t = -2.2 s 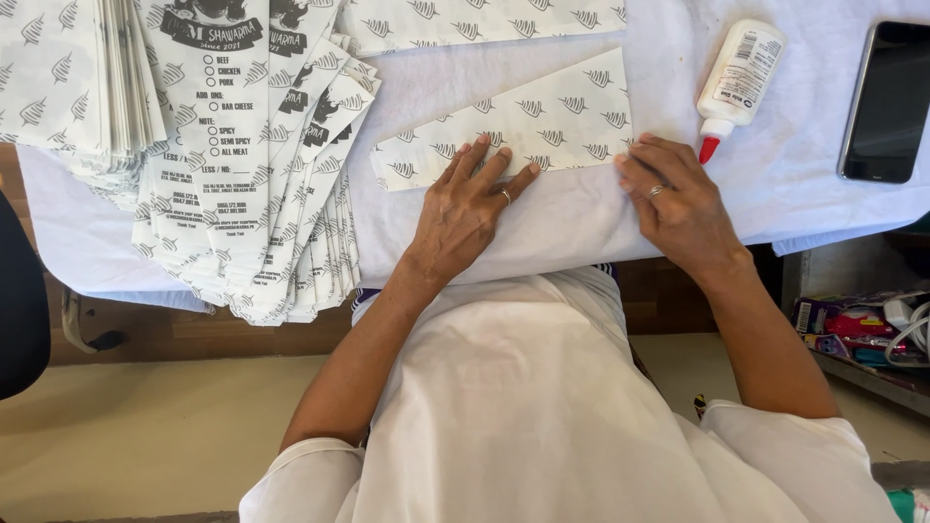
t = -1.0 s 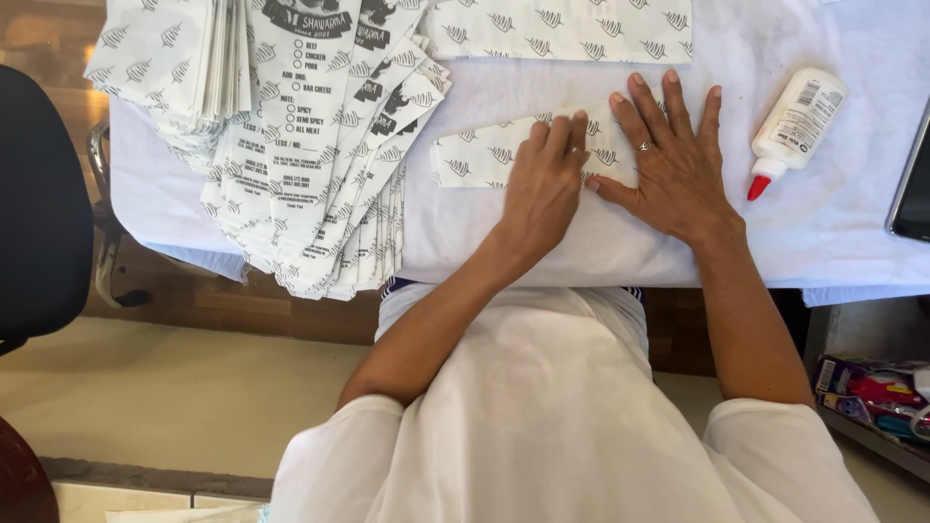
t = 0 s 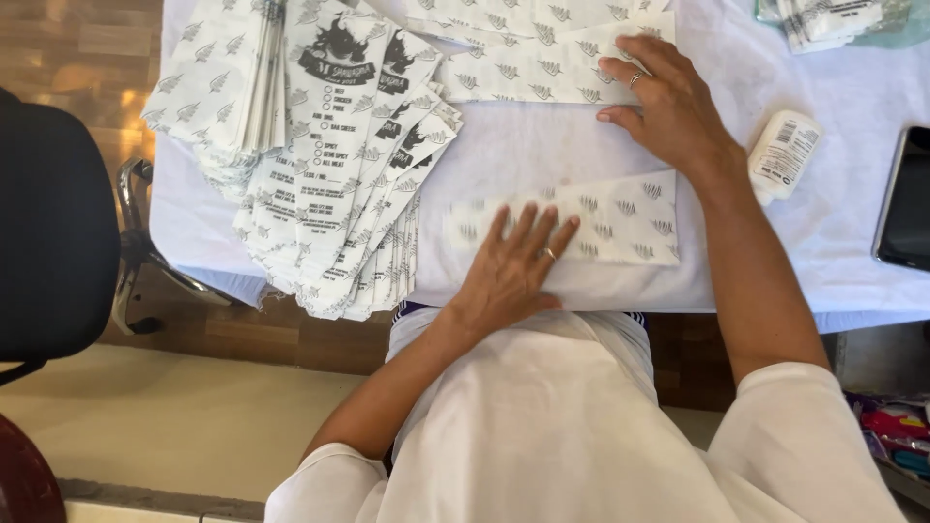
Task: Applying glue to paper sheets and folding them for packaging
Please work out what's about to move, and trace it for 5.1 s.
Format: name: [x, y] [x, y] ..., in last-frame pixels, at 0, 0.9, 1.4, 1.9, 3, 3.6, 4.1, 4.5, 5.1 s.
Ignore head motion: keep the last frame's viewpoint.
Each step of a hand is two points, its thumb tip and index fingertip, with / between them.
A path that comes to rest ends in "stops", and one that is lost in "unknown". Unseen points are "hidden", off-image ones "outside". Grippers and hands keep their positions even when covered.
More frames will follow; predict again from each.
white glue bottle with red tip: [782, 154] [779, 151] [815, 161] [758, 198] [781, 191] [561, 203] [738, 164] [779, 178] [788, 173]
folded printed paper wrapper: [574, 225] [359, 134] [341, 145] stops
folded printed paper wrapper: [564, 70] [608, 195] [596, 179] [600, 171] [603, 174] [586, 160] [590, 178] stops
left hand: [559, 306]/[576, 220] [338, 122]/[345, 133] [550, 219]/[547, 202] [537, 212]/[534, 197] [528, 160]/[522, 171] [522, 155]/[519, 165] [542, 176]/[521, 185] [535, 195]/[551, 177] [549, 205]/[554, 179]
right hand: [605, 114]/[609, 60] [743, 185]/[741, 163] [784, 180]/[818, 168] [740, 208]/[787, 196] [768, 189]/[804, 193] [554, 213]/[581, 199] [748, 157]/[760, 145] [794, 166]/[834, 144] [679, 210]/[731, 175]

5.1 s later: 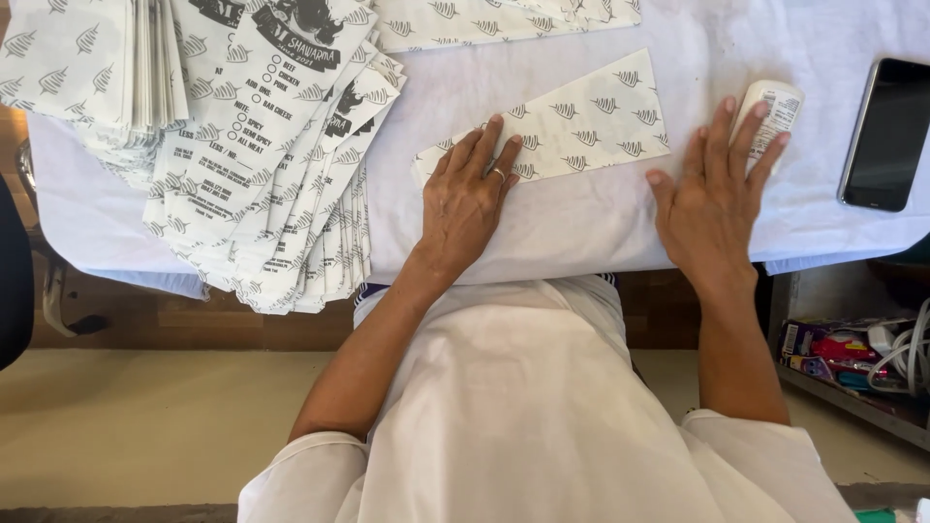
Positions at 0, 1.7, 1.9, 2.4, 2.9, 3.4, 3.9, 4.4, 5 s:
white glue bottle with red tip: [766, 123] [766, 123] [766, 123] [766, 123] [766, 123] [766, 123] [766, 123] [775, 143] [678, 140]
folded printed paper wrapper: [552, 134] [558, 214] [526, 220] [271, 137] [291, 121] [288, 107] [279, 123] stops
folded printed paper wrapper: [501, 26] [501, 26] [501, 26] [491, 28] [492, 31] [527, 23] [554, 122] [574, 121] [568, 121]
loose pile of leaf-patterned wrappers: [552, 6] outside outside outside outside outside outside stops
left hand: [511, 169]/[514, 138] [517, 264]/[553, 207] [477, 233]/[487, 214] [239, 152]/[196, 136] [246, 131]/[192, 117] [278, 121]/[234, 102] [479, 165]/[476, 139] [507, 181]/[499, 156] [482, 140]/[475, 150]
right hand: [650, 165]/[703, 123] [501, 3]/outside [508, 9]/outside [516, 39]/outside [514, 67]/outside [566, 43]/outside [602, 139]/[598, 102] [763, 135]/[789, 120] [662, 147]/[708, 121]

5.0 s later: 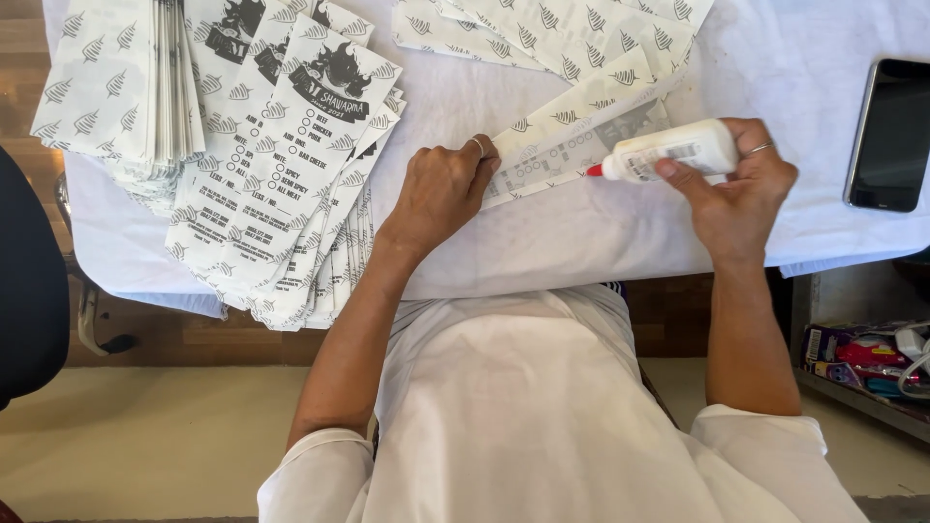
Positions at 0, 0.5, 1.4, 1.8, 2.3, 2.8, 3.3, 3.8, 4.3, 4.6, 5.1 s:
white glue bottle with red tip: [673, 154] [776, 131] [517, 189] [706, 125] [778, 144] [778, 144] [778, 144] [778, 144] [778, 144] [778, 144] [787, 146]
folded printed paper wrapper: [567, 138] [570, 136] [562, 132] [561, 139] [559, 140] [539, 167] [563, 216] [267, 114] [259, 136] stops
folded printed paper wrapper: hidden hidden hidden hidden hidden hidden [574, 28] [559, 53] [570, 56] [582, 90] [571, 117]
left hand: [485, 158]/[478, 168] [486, 156]/[476, 166] [488, 143]/[484, 154] [507, 186]/[502, 167] [519, 233]/[524, 186] [458, 238]/[444, 232] [519, 263]/[530, 247] [267, 137]/[248, 118] [423, 135]/[416, 122] [493, 144]/[496, 121] [525, 153]/[531, 128]
right hand: [660, 158]/[703, 132] [760, 126]/[818, 125] [517, 194]/[544, 166] [717, 110]/[746, 94] [567, 200]/[586, 133] [651, 168]/[689, 121] [586, 91]/[608, 39] [605, 135]/[591, 127] [620, 109]/[620, 104] [657, 154]/[647, 149] [760, 142]/[783, 134]

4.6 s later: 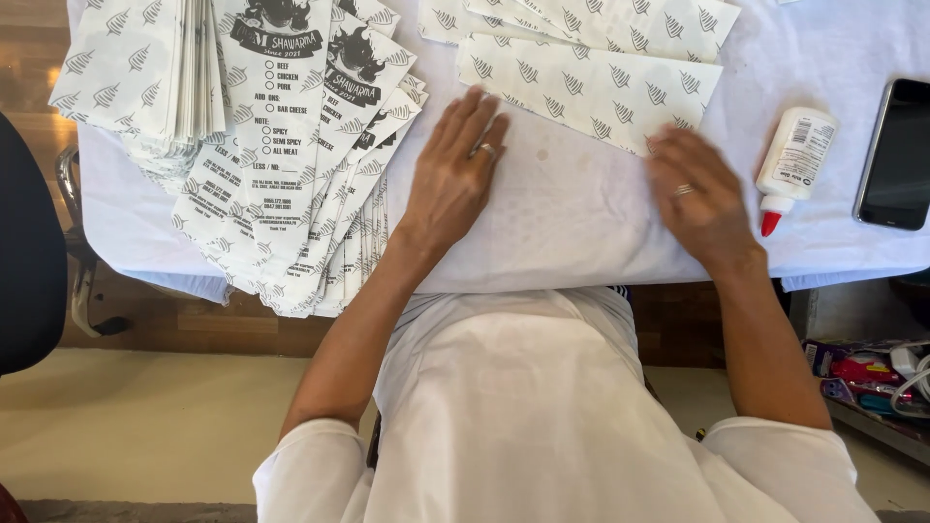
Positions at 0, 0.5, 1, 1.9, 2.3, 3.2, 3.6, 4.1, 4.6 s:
white glue bottle with red tip: [795, 157] [800, 160] [773, 155] [785, 146] [671, 159] [723, 127] [748, 149] stops
folded printed paper wrapper: [596, 92] [583, 120] [570, 144] [572, 146] [571, 145] [560, 145] [559, 154] [550, 159] [552, 158]
left hand: [504, 140]/[508, 117] [535, 153]/[543, 128] [511, 189]/[514, 178] [487, 153]/[482, 164] [488, 148]/[485, 161] [500, 191]/[505, 185] [494, 190]/[491, 190] [462, 199]/[468, 196] [463, 200]/[472, 197]
right hand: [669, 160]/[658, 155] [773, 156]/[796, 150] [753, 159]/[794, 152] [772, 143]/[810, 149] [659, 163]/[698, 151] [731, 115]/[782, 107] [697, 154]/[691, 151] [620, 185]/[621, 190] [621, 188]/[618, 188]

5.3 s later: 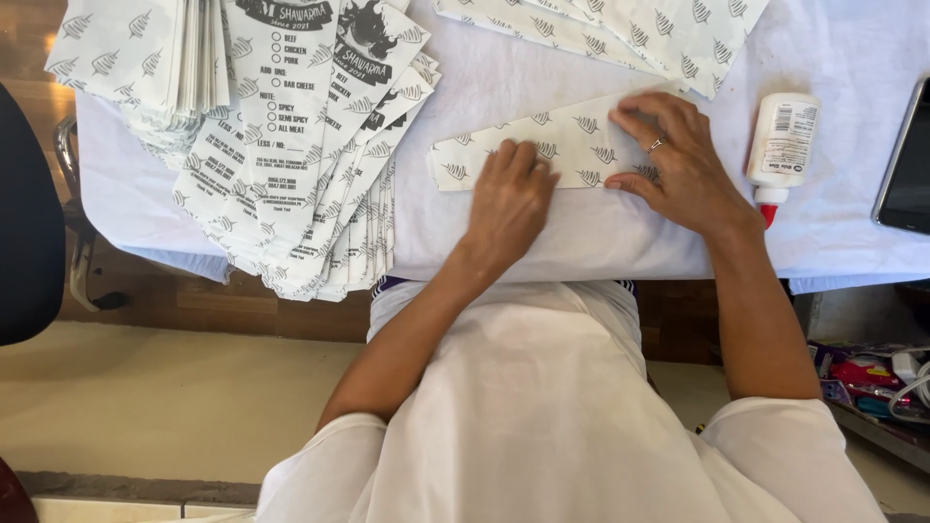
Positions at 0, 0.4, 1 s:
left hand: [554, 169]/[546, 163] [497, 169]/[482, 143] [516, 179]/[515, 131]
right hand: [607, 180]/[617, 118] [611, 179]/[639, 82] [520, 235]/[547, 118]

